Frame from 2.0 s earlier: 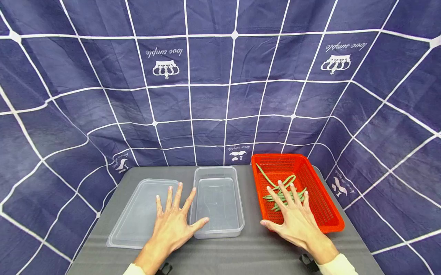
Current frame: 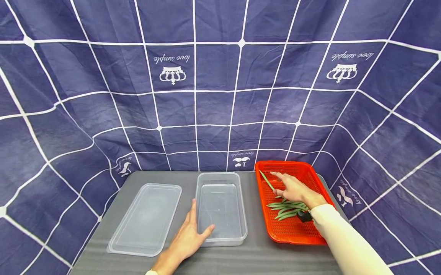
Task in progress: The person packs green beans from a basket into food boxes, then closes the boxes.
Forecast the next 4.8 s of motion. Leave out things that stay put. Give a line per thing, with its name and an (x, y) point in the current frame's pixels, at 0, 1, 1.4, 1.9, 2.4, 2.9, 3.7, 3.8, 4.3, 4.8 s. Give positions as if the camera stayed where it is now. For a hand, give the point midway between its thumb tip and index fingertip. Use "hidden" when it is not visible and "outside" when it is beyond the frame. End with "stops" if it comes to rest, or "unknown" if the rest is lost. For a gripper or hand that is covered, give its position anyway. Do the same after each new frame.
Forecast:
green bean: (269, 183) (267, 182) (267, 182) (269, 181) (268, 176) (260, 170) (233, 172) (230, 173) (221, 177) (218, 180)
right hand: (270, 184) (266, 184) (267, 185) (269, 183) (268, 178) (259, 173) (233, 174) (230, 175) (221, 180) (217, 182)

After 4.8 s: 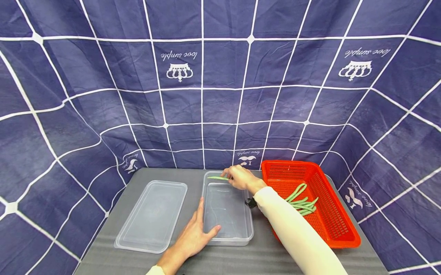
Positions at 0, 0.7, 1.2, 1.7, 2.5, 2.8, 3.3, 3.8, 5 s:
green bean: (224, 179) (226, 189) stops
green bean: hidden hidden hidden hidden (289, 202) (289, 202) (289, 202) (290, 201) (288, 191)
right hand: (223, 181) (225, 180) (230, 179) (247, 178) (286, 197) (289, 206) (289, 205) (290, 204) (289, 192)

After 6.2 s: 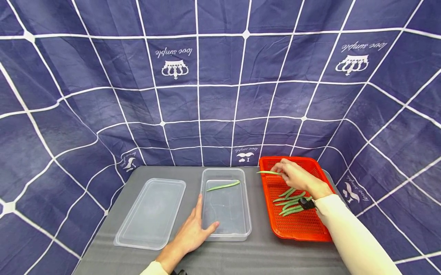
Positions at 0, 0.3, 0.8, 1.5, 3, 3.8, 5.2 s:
green bean: (275, 173) (264, 171) (251, 172) (233, 177) (223, 185) (225, 194) (225, 194)
right hand: (276, 175) (265, 173) (250, 173) (234, 178) (221, 186) (226, 185) (260, 182)

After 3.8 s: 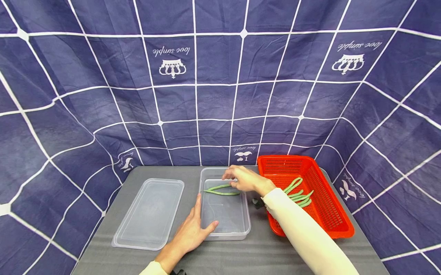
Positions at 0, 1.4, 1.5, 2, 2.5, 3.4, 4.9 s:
right hand: (224, 184) (258, 181) (261, 181) (275, 184) (285, 191) (288, 197) (290, 197)

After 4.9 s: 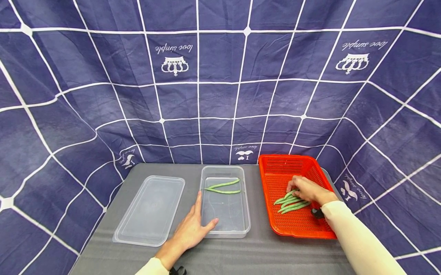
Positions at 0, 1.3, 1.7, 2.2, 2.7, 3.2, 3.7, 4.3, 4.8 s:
green bean: (290, 193) (287, 184) (281, 181) (271, 179) (258, 180) (244, 181) (233, 183) (225, 185) (220, 187)
right hand: (290, 196) (280, 186) (276, 182) (267, 181) (255, 182) (242, 183) (229, 185) (220, 187) (215, 189)

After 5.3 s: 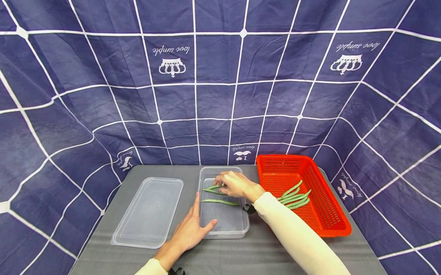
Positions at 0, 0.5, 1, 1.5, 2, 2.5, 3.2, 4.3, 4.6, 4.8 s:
right hand: (214, 190) (218, 189) (228, 186) (244, 183) (262, 182) (277, 186) (286, 197) (290, 196) (287, 193) (285, 190)

